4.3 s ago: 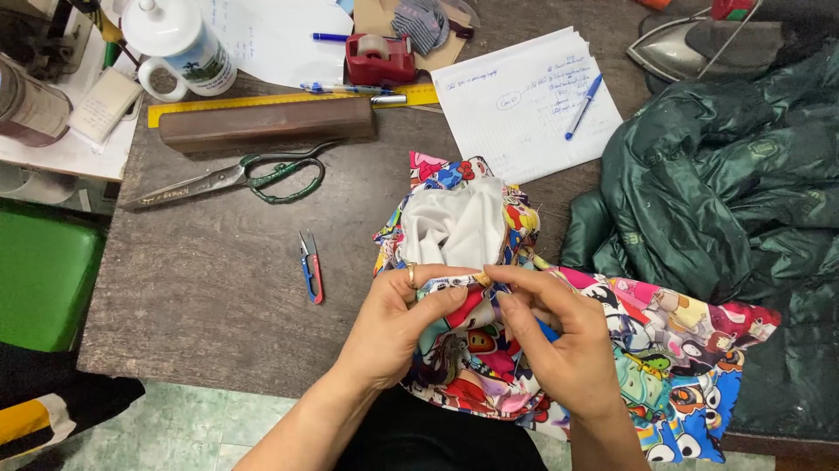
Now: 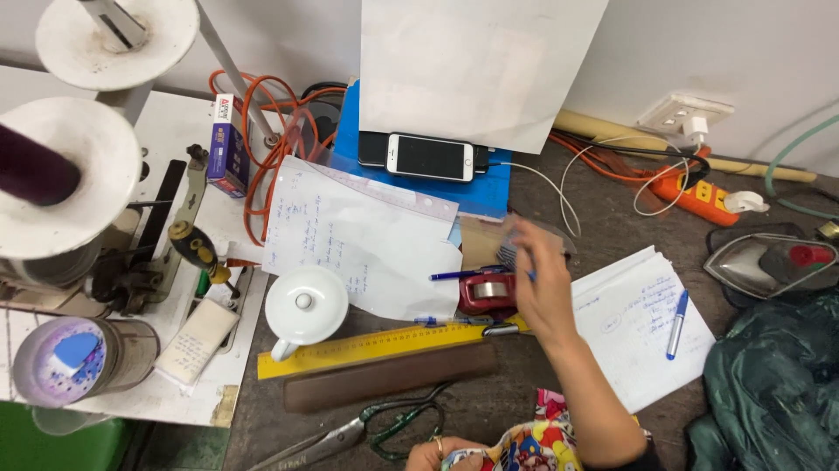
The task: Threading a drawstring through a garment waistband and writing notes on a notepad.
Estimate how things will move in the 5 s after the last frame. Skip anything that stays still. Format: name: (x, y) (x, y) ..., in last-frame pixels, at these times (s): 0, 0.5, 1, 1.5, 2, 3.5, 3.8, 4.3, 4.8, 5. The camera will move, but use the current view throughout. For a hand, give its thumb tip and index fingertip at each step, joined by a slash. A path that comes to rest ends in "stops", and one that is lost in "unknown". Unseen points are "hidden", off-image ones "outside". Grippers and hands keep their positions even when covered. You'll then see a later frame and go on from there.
blue-handled seam ripper: (531, 272) (629, 441) outside outside outside outside outside outside outside outside
right hand: (522, 253)/(516, 224) outside outside outside outside outside outside outside outside outside

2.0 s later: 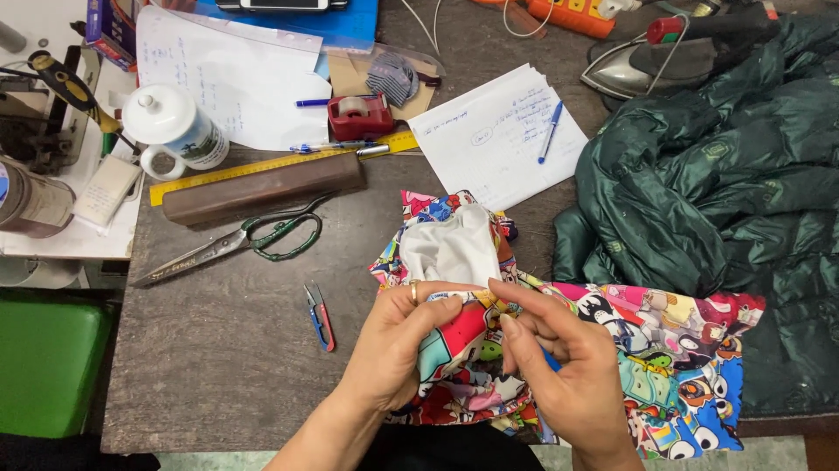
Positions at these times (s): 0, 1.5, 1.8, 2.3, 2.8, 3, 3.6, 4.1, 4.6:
blue-handled seam ripper: (540, 351) (543, 316) (533, 299) (537, 323) (540, 350) (548, 328) (544, 347) (542, 346) hidden
right hand: (506, 323)/(495, 283) (494, 303)/(505, 297) (514, 284)/(513, 295) (533, 284)/(508, 262) (501, 325)/(486, 287) (519, 300)/(504, 273) (503, 318)/(490, 286) stops

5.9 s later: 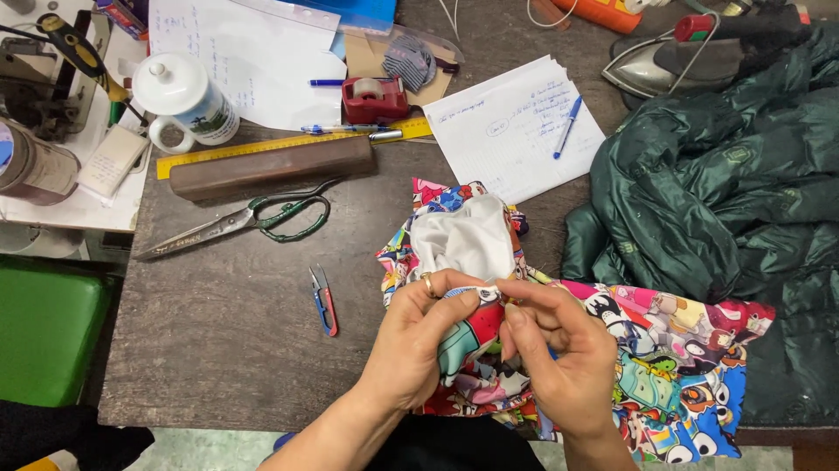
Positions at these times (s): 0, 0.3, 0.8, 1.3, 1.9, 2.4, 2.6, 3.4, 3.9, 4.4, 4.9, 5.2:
colorful cartoon-print garment with white lining: (498, 324) (498, 327) (499, 324) (498, 327) (507, 326) (498, 325) (517, 316) (566, 312) (611, 303) (542, 322) stops
blue-handled seam ripper: (548, 348) (549, 333) (550, 311) (547, 309) (616, 272) (538, 312) (608, 291) (755, 285) (672, 278) (618, 273) (611, 281) (598, 285)
left hand: (477, 296)/(487, 291) (485, 300)/(495, 301) (478, 299)/(490, 300) (481, 299)/(492, 300) (479, 305)/(486, 309) (479, 297)/(495, 293) (470, 296)/(464, 287) (491, 243)/(495, 209) (529, 234)/(522, 229) (404, 295)/(407, 281) (525, 295)/(528, 277) (535, 315)/(538, 306)
right hand: (510, 313)/(501, 285) (513, 308)/(504, 286) (515, 298)/(506, 263) (507, 299)/(513, 298) (603, 243)/(605, 256) (497, 303)/(484, 291) (580, 292)/(571, 305) (739, 294)/(727, 324) (817, 277)/(791, 318) (594, 264)/(589, 282) (586, 271)/(576, 290) (573, 274)/(562, 284)

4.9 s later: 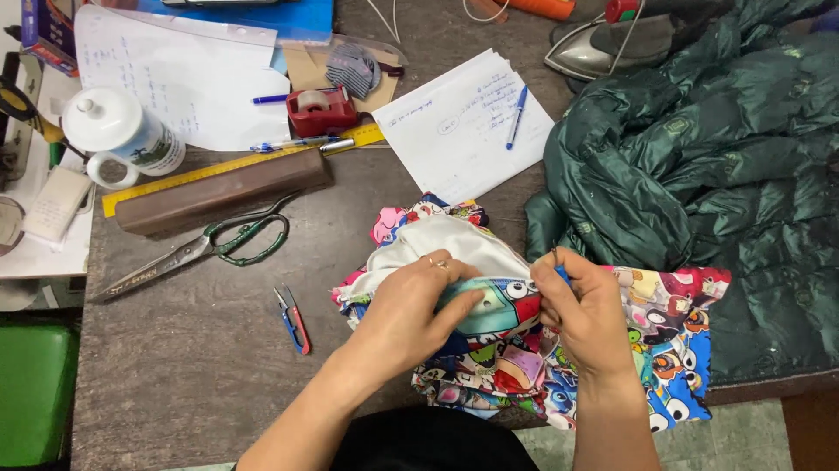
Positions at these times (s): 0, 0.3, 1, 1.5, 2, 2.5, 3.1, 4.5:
colorful cartoon-print garment with white lining: (498, 321) (491, 321) (487, 320) (483, 322) (481, 323) stops
blue-handled seam ripper: (561, 272) (549, 277) (553, 332) (549, 336) (546, 336) (544, 337) (543, 338) (550, 346)
left hand: (477, 297)/(480, 278) (486, 317)/(490, 306) (462, 308)/(485, 285) (452, 312)/(480, 289) (453, 312)/(481, 289) (459, 316)/(484, 293) stops
right hand: (536, 265)/(529, 285) (524, 270)/(515, 280) (511, 305)/(492, 271) (503, 307)/(486, 280) (500, 308)/(485, 280) (500, 308)/(488, 282) (504, 309)/(487, 282) (507, 316)/(489, 288)

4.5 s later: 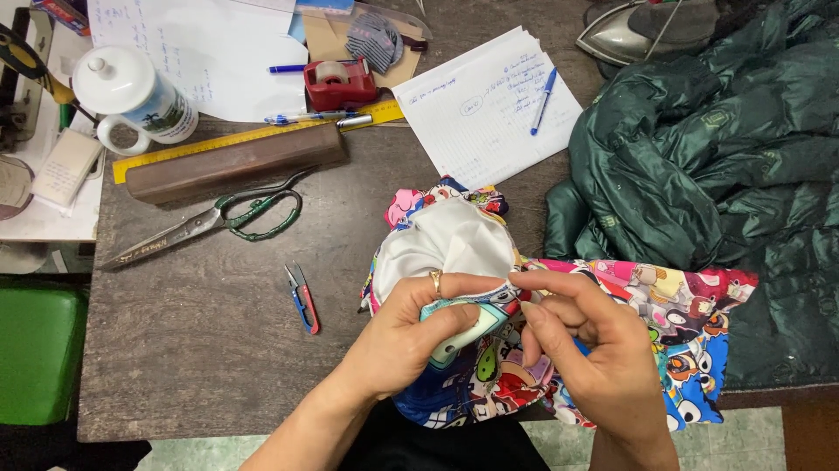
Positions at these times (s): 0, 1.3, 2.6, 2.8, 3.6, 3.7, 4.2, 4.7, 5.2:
colorful cartoon-print garment with white lining: (498, 319) (503, 319) (500, 318) (499, 317) (501, 306) (504, 302) (512, 262) (499, 252) (487, 252)
blue-handled seam ripper: (574, 343) hidden (571, 326) (571, 325) (558, 306) (557, 295) (551, 246) (537, 207) (458, 165)
left hand: (476, 311)/(504, 288) (468, 300)/(489, 281) (469, 305)/(496, 287) (467, 305)/(497, 287) (479, 289)/(508, 275) (485, 280)/(515, 266) (490, 243)/(517, 232) (466, 231)/(486, 229) (455, 250)/(472, 242)
right hand: (529, 310)/(512, 279) (544, 283)/(518, 259) (527, 304)/(511, 280) (526, 303)/(509, 279) (519, 277)/(515, 264) (529, 262)/(519, 257) (520, 232)/(528, 228) (529, 201)/(531, 209) (462, 166)/(458, 145)

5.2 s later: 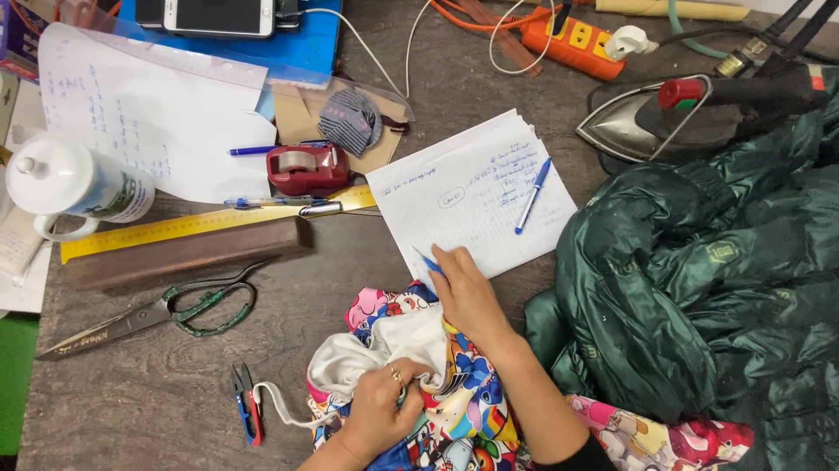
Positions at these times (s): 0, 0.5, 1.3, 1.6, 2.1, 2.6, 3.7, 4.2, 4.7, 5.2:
colorful cartoon-print garment with white lining: (446, 390) (442, 384) (423, 376) (418, 374) stops
blue-handled seam ripper: (431, 264) (414, 264) stops
blue and clear ballpoint pen: (532, 196) (530, 193) (470, 219) (494, 207) (481, 206) (466, 202) (438, 199) (440, 198) stops
right hand: (432, 275)/(431, 247) (526, 196)/(530, 180) (457, 209)/(448, 197) (470, 199)/(471, 196) (465, 202)/(464, 197) (446, 201)/(447, 195) (419, 199)/(418, 196) (419, 198)/(420, 196) (425, 195)/(428, 194) (425, 196)/(426, 193)

